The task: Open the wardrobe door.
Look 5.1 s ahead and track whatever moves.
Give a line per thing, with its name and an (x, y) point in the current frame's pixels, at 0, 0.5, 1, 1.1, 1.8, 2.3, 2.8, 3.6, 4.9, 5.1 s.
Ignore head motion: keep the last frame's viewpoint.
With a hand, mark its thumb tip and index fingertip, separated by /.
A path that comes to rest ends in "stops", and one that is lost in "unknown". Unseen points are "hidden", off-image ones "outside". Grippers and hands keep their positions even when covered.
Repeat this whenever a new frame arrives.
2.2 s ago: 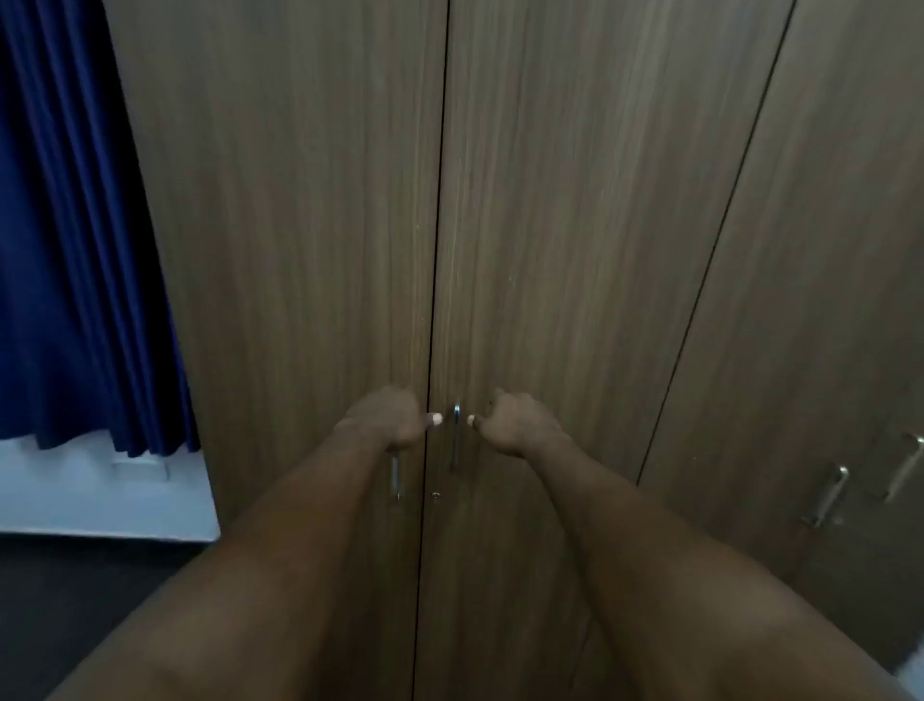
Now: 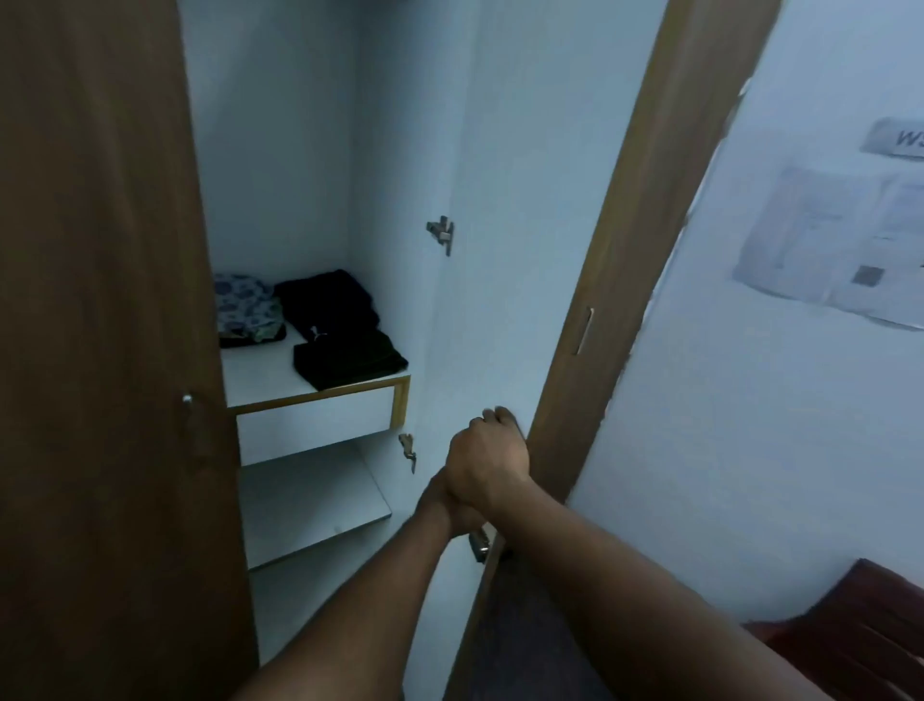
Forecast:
wooden wardrobe door: (101, 361) (101, 361) (101, 361) (101, 361) outside (14, 280) outside outside outside outside

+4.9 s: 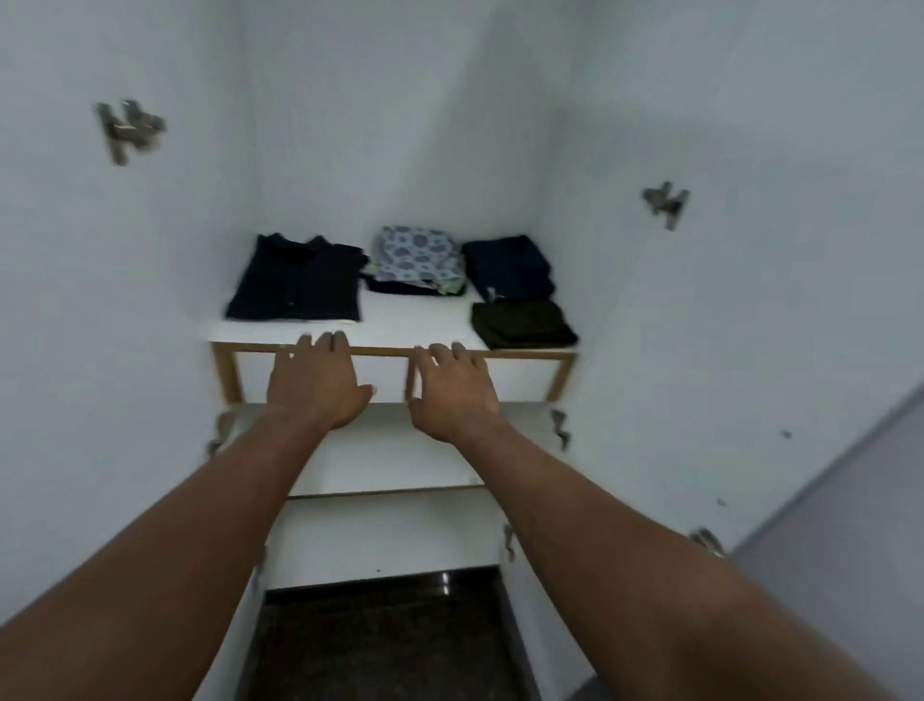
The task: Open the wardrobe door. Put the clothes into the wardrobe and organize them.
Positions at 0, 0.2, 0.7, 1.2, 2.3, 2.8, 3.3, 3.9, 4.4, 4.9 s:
folded khaki trousers: hidden hidden hidden outside outside outside outside outside (602, 310) (458, 315)
left hand: (384, 390)/(344, 344) (486, 439)/(441, 387) outside/(877, 668) outside outside outside outside outside/(915, 356) (552, 268)/(534, 264) (425, 296)/(411, 282)
right hand: (419, 404)/(431, 351) (507, 440)/(523, 390) outside outside outside outside outside outside (652, 298)/(667, 269) (495, 309)/(500, 288)

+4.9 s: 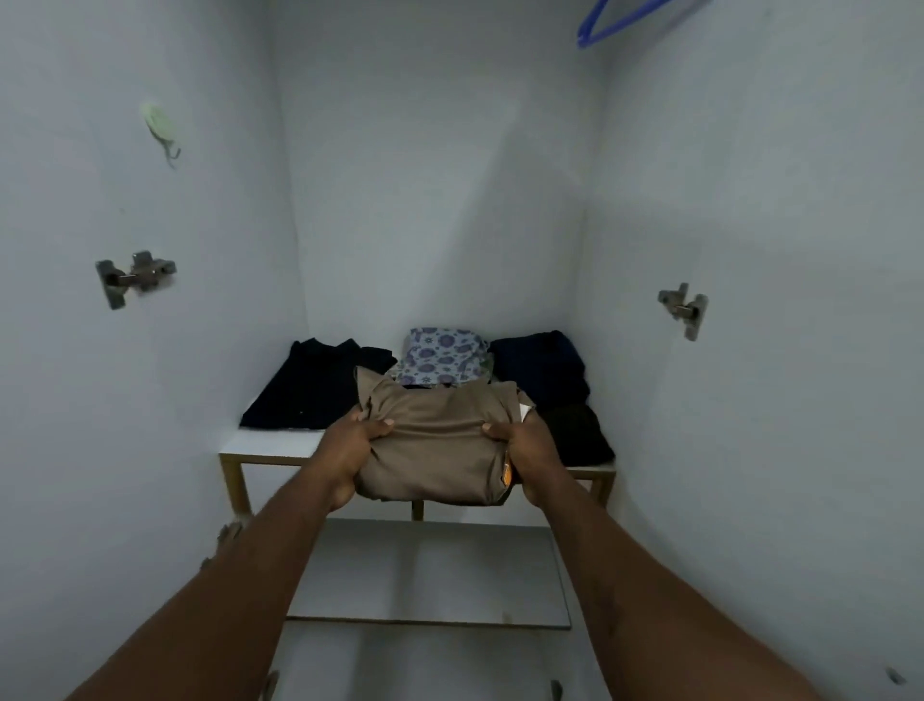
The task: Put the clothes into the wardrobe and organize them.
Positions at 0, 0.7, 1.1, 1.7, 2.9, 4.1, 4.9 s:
folded khaki trousers: (437, 441) (425, 401) (430, 420) (428, 430) (423, 428) (426, 424) (429, 431)
left hand: (395, 422)/(388, 404) (397, 383)/(392, 370) (410, 408)/(413, 395) (428, 417)/(416, 394) (434, 439)/(433, 424) (398, 402)/(391, 415) (430, 423)/(424, 401)
right hand: (482, 434)/(492, 407) (453, 389)/(478, 377) (449, 398)/(468, 387) (438, 412)/(455, 400) (442, 415)/(456, 402) (451, 393)/(460, 401) (465, 397)/(464, 395)

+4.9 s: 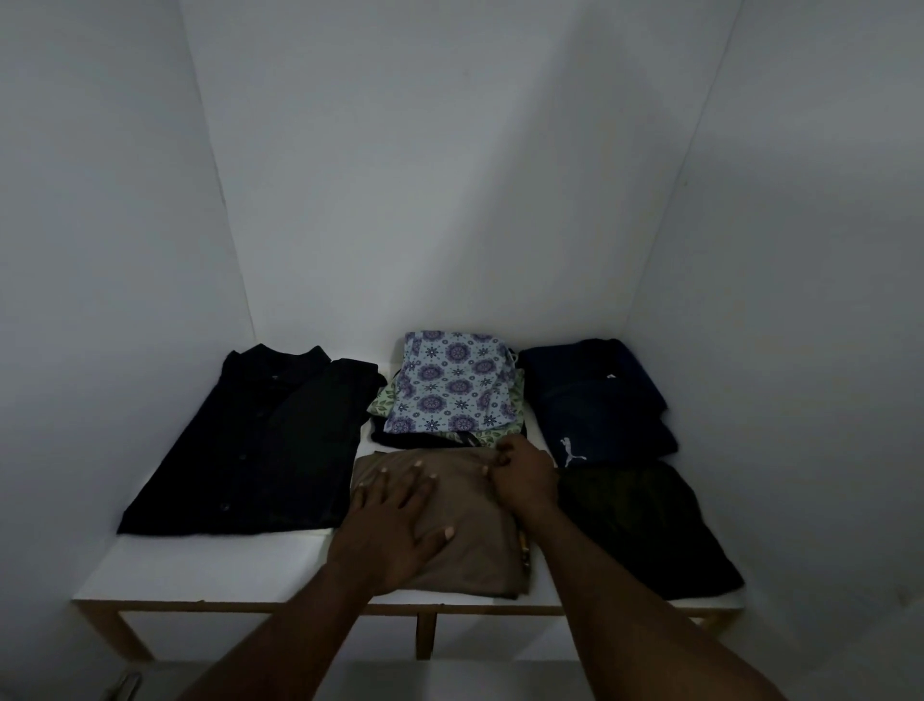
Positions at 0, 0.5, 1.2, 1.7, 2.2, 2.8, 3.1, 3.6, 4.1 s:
folded dark olive garment: (642, 530) (642, 530) (642, 530) (642, 530) (642, 530) (630, 535) (629, 539) (616, 538) (606, 524)
left hand: (446, 528)/(432, 471) (409, 476)/(402, 420) (440, 481)/(443, 458) (443, 493)/(423, 453) (443, 526)/(445, 500) (547, 480)/(539, 479) (575, 480)/(556, 476) (562, 478)/(570, 466) (566, 410)/(568, 417)
right hand: (495, 462)/(492, 456) (446, 483)/(444, 478) (451, 481)/(457, 453) (464, 490)/(474, 458) (486, 483)/(498, 483) (582, 478)/(589, 488) (598, 478)/(597, 476) (619, 473)/(618, 472) (586, 415)/(595, 426)

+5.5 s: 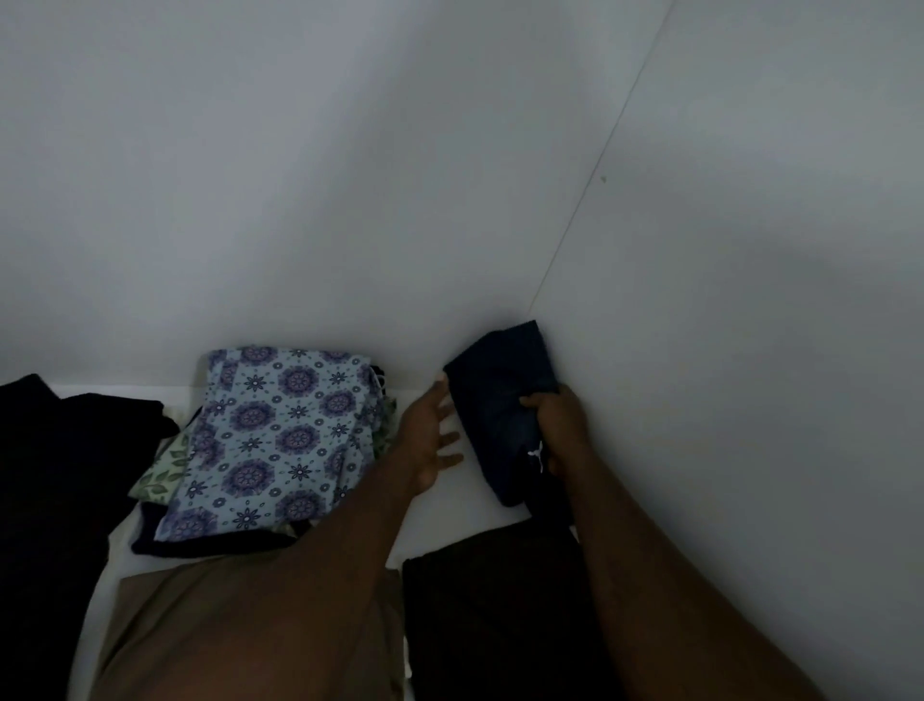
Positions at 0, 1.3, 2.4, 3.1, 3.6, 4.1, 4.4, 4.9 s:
folded navy Puma garment: (505, 412) (482, 444) (480, 441) (481, 431) (481, 447) (480, 443) (483, 446) (489, 451)
left hand: (447, 372)/(456, 390) (436, 430)/(420, 431) (463, 522)/(429, 451) unknown
right hand: (520, 406)/(526, 390) (466, 436)/(490, 400) (456, 464)/(464, 429) (425, 472)/(419, 426) (522, 462)/(555, 421) (449, 453)/(464, 422) (444, 464)/(469, 423) (435, 472)/(468, 426)

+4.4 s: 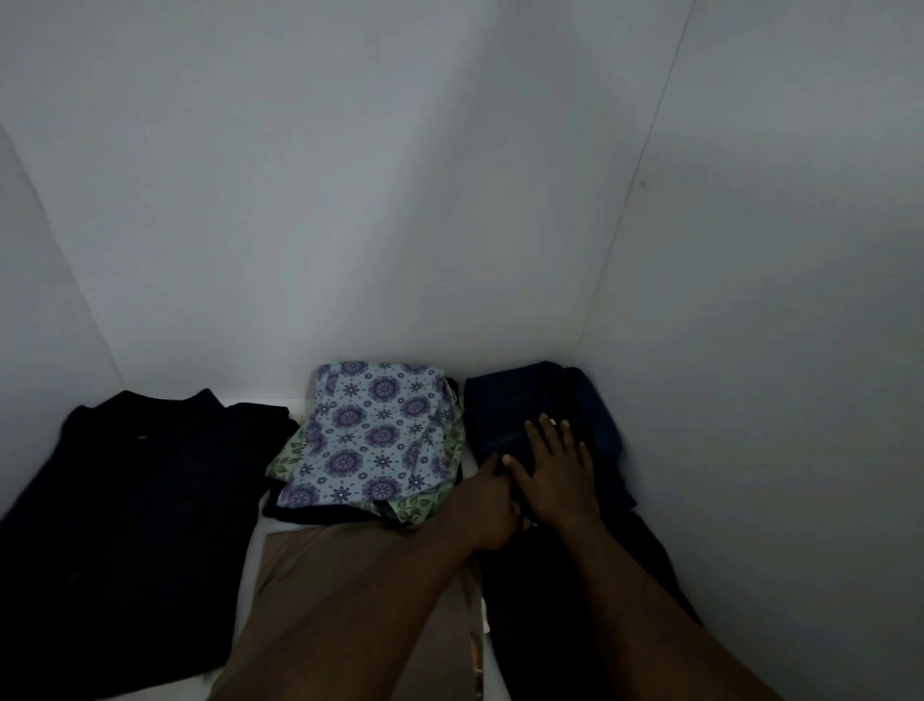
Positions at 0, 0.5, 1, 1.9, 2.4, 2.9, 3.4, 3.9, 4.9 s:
blue and purple floral garment: (371, 432) (371, 432) (361, 431) (366, 431) (302, 425) (305, 448) (304, 453) (324, 454) (370, 432)
green leaf-print shorts: (422, 503) (422, 503) (422, 503) (422, 503) (422, 503) (422, 503) (422, 503) (404, 432) (424, 494)
left hand: (522, 516)/(514, 483) (421, 475)/(403, 428) (409, 485)/(399, 437) (413, 489)/(401, 439) (300, 435)/(325, 451) (249, 463)/(288, 473) (261, 457)/(290, 462) (268, 413)/(306, 437) (412, 478)/(388, 445)
right hand: (510, 455)/(533, 421) (503, 464)/(532, 423) (424, 407)/(439, 412) (406, 398)/(421, 392) (307, 494)/(291, 478) (300, 540)/(283, 533) (351, 476)/(346, 471) (440, 458)/(449, 464) (442, 451)/(446, 460)

